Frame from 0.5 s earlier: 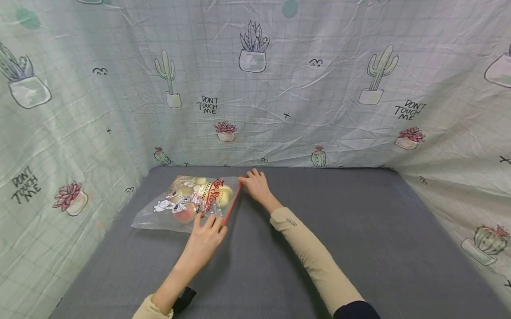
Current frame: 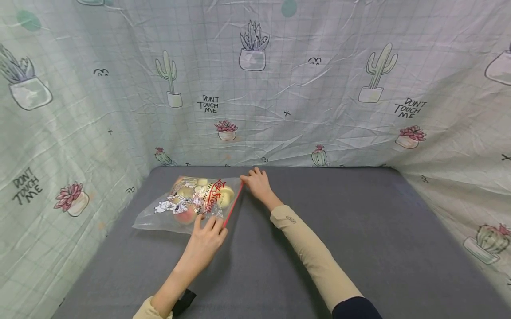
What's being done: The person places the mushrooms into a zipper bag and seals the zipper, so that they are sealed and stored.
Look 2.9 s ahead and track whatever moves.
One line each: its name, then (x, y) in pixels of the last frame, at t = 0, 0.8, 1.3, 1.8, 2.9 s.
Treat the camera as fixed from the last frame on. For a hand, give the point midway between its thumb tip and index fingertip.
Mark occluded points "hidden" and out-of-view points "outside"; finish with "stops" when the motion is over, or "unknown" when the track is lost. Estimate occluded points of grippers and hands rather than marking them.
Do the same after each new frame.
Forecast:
left hand: (217, 233) (216, 234) (220, 230) (220, 229) (235, 208)
right hand: (239, 180) (239, 180) (243, 182) (244, 184) (259, 198)

